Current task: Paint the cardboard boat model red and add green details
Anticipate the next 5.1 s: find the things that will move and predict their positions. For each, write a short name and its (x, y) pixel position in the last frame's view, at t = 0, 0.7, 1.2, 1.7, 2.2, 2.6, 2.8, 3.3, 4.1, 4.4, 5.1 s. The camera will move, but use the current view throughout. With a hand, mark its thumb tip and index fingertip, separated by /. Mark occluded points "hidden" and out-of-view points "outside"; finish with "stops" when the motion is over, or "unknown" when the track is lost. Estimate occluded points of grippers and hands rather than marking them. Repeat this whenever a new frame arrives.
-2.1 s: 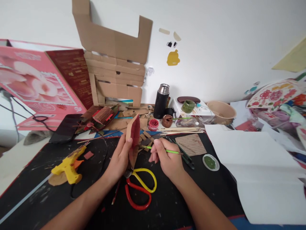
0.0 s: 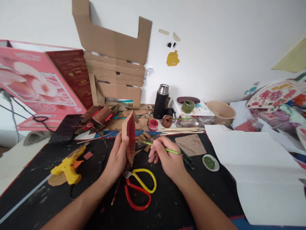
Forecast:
green paintbrush: (160, 147) (159, 146) (159, 147) (159, 149) (159, 149) (160, 147) (159, 149) (158, 150) (156, 154) (156, 152) (158, 152)
right hand: (154, 140)/(152, 149) (157, 139)/(152, 150) (157, 138)/(151, 151) (155, 139)/(150, 152) (156, 139)/(151, 152) (157, 137)/(152, 150) (157, 138)/(153, 152) (157, 139)/(152, 153) (153, 143)/(149, 157) (155, 141)/(149, 155) (155, 141)/(151, 155)

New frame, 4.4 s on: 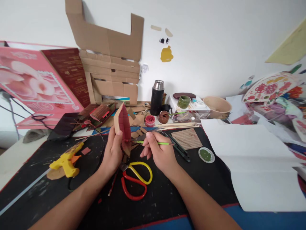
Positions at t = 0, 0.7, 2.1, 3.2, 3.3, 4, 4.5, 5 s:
red cardboard boat model: (123, 128) (125, 130) (120, 126) (121, 127) (123, 128) (118, 126) stops
green paintbrush: (150, 143) (152, 143) (151, 145) (151, 148) (150, 151) (154, 145) (152, 144) (151, 148)
right hand: (148, 131)/(144, 147) (148, 132)/(145, 146) (144, 136)/(144, 149) (142, 140)/(142, 152) (139, 142)/(141, 154) (146, 137)/(146, 149) (145, 137)/(144, 151) (143, 139)/(142, 152)

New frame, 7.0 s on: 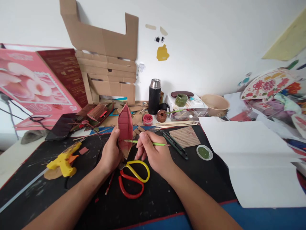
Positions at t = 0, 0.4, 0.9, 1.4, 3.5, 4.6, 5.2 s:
red cardboard boat model: (125, 130) (122, 128) (123, 129) hidden (123, 130) (129, 136) (129, 135)
green paintbrush: (147, 143) (148, 142) (146, 143) (144, 145) (146, 143) (147, 140) (168, 125)
right hand: (141, 132)/(138, 148) (142, 131)/(141, 147) (141, 132)/(140, 148) (139, 133)/(139, 149) (139, 132)/(138, 148) (145, 128)/(142, 145) (169, 114)/(160, 124)

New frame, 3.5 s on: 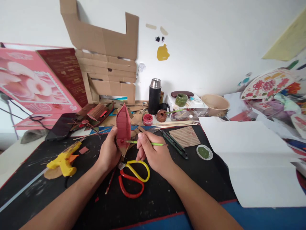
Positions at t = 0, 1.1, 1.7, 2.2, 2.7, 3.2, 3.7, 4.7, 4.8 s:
red cardboard boat model: (123, 130) (129, 136) (129, 135) (137, 145) (138, 145) (134, 144) (128, 139) (119, 127) (118, 127)
green paintbrush: (146, 143) (147, 140) (168, 125) (169, 129) (169, 128) (170, 130) (167, 130) (148, 137) (148, 138)
left hand: (122, 126)/(124, 130) (128, 131)/(135, 132) (128, 131)/(136, 131) (134, 138)/(146, 146) (135, 139)/(144, 149) (131, 133)/(139, 133) (120, 131)/(126, 125) (104, 124)/(124, 117) (106, 124)/(122, 116)
right hand: (139, 132)/(138, 148) (145, 128)/(142, 144) (169, 114)/(160, 124) (167, 115)/(155, 121) (163, 114)/(158, 130) (160, 116)/(157, 130) (157, 117)/(154, 130) (138, 132)/(139, 140) (136, 133)/(138, 141)

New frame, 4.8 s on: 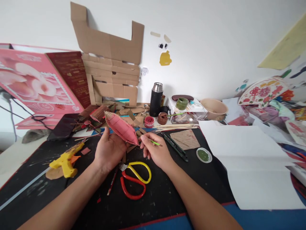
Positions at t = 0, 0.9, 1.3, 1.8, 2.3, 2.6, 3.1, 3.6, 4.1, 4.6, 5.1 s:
red cardboard boat model: (122, 128) (125, 143) (127, 144) stops
green paintbrush: (151, 140) (164, 134) (156, 137) (154, 145) stops
left hand: (109, 125)/(125, 118) (119, 129)/(129, 130) (123, 129)/(132, 130) (124, 126)/(130, 130) (124, 126)/(130, 129) (123, 126)/(129, 129) (123, 126)/(129, 130) (123, 128)/(131, 130) (123, 128)/(132, 131) (125, 129)/(134, 132) (124, 127)/(130, 131)
right hand: (140, 135)/(141, 143) (165, 121)/(156, 136) (157, 126)/(149, 142) (143, 137)/(138, 148) (146, 134)/(142, 146) (145, 134)/(143, 148) (145, 134)/(142, 147) (143, 136)/(139, 147) (143, 136)/(140, 148) (145, 133)/(143, 147) (145, 134)/(143, 147)

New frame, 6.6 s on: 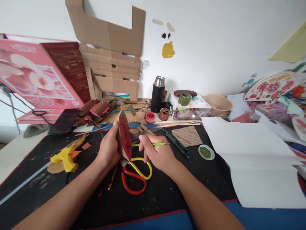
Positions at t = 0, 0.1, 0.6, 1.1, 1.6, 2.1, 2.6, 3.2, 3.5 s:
left hand: (117, 120)/(126, 125) (115, 120)/(125, 124) (112, 118)/(121, 122) (113, 118)/(122, 123) (114, 119)/(122, 122) (113, 118)/(121, 123) (115, 118)/(124, 126) (114, 119)/(122, 124) (110, 118)/(121, 123)
right hand: (139, 136)/(141, 151) (139, 135)/(141, 151) (144, 130)/(144, 147) (142, 130)/(144, 148) (139, 131)/(142, 150) stops

